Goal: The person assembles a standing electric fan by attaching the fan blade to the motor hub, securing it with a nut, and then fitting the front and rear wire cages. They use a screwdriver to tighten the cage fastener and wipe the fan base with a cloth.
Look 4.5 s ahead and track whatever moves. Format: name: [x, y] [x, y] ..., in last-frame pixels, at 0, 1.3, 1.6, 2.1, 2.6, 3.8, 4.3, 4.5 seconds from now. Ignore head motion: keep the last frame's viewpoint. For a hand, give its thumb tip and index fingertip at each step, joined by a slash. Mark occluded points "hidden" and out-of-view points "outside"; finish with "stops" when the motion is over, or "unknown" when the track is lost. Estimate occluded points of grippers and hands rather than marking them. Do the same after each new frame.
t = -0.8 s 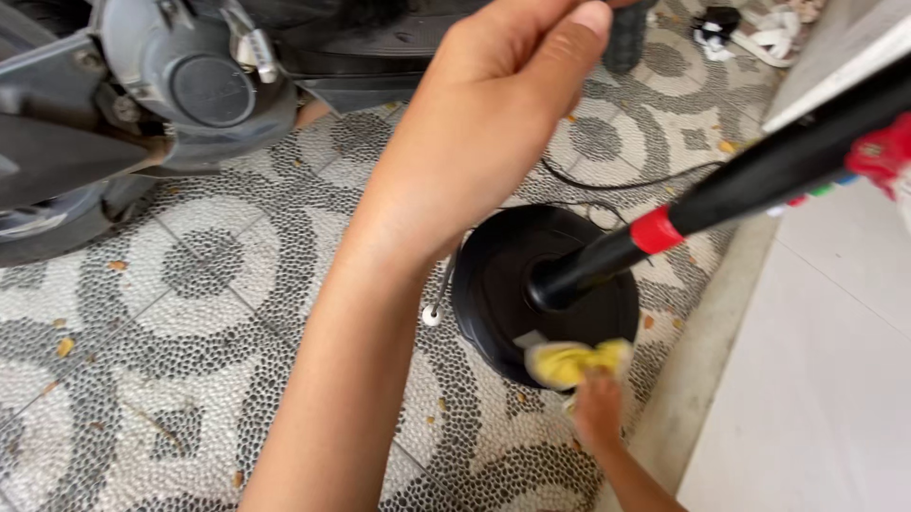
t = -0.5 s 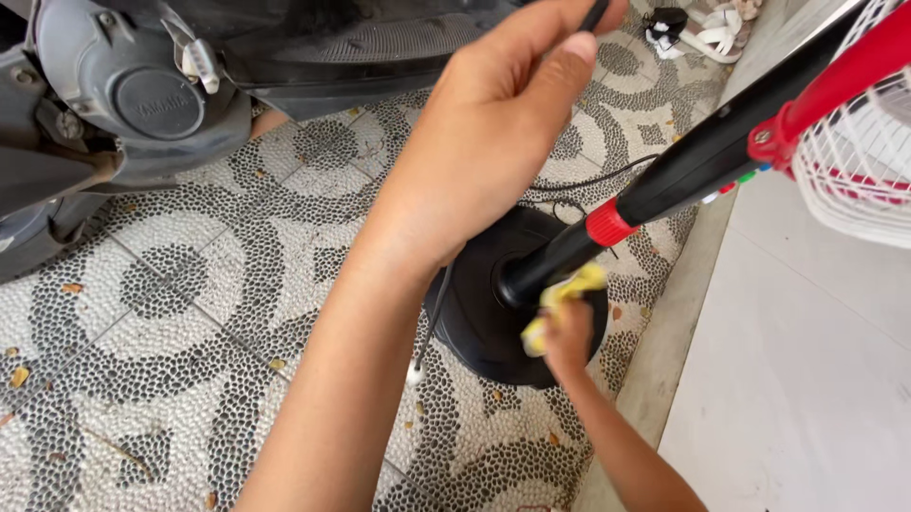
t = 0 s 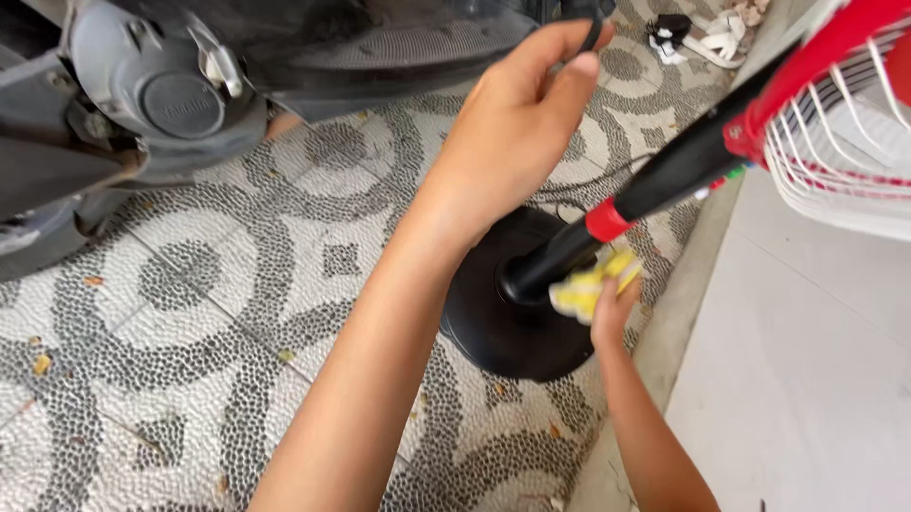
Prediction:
yellow cleaning cloth: [592, 287] [586, 201] [554, 195] [651, 231] [669, 214] [760, 330] hidden hidden
red and black standing fan: [669, 178] [811, 97] [774, 25] [834, 69] [809, 112] hidden hidden hidden
black power cord with white plug: [587, 36] [509, 210] [615, 151] [586, 371] [686, 439] hidden hidden hidden
left hand: [594, 61]/[609, 30] outside outside/[584, 3] [766, 80]/[667, 58] outside/[769, 102] unknown
right hand: [606, 274]/[615, 268] [567, 165]/[604, 155] [564, 153]/[618, 157] [704, 184]/[712, 154] [722, 206]/[723, 170] outside/[852, 415] unknown

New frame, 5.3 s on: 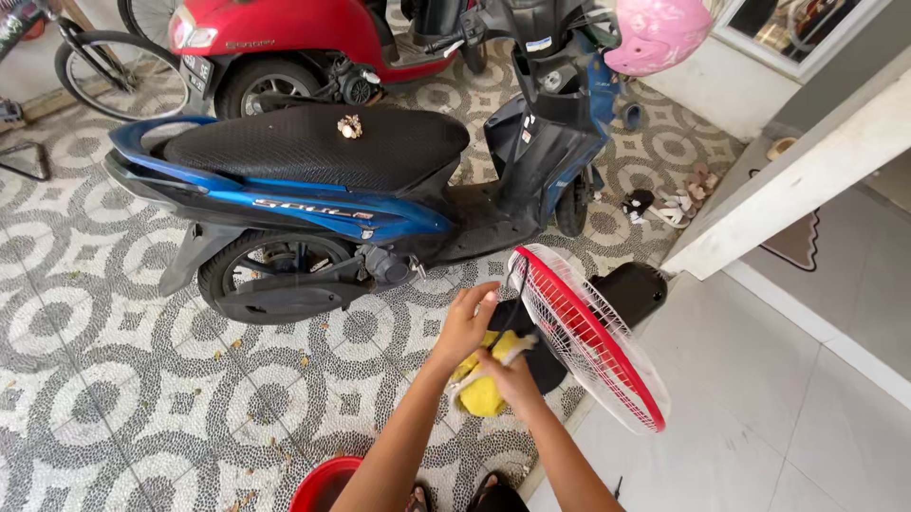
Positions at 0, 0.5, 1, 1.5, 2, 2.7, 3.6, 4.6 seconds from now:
yellow cleaning cloth: [484, 381] [524, 354] [505, 357] [504, 369] [496, 375] [559, 267] [574, 289] [615, 346]
red and black standing fan: [581, 334] [581, 334] [581, 334] [581, 334] [581, 334] [579, 329] [592, 325] [594, 314]
black power cord with white plug: [512, 302] [542, 307] [518, 316] [471, 370] [428, 411] [482, 307] [456, 308] [462, 307]
left hand: [488, 296]/[496, 288] [509, 345]/[499, 329] [503, 330]/[460, 306] [480, 384]/[461, 331] [449, 355]/[444, 382] [576, 318]/[534, 319] [561, 304]/[524, 310] [557, 295]/[529, 306]
right hand: [479, 354]/[483, 342] [537, 321]/[536, 311] [542, 326]/[519, 324] [539, 328]/[525, 332] [522, 346]/[515, 351] [575, 283]/[567, 296] [582, 321]/[580, 309] [629, 301]/[607, 303]

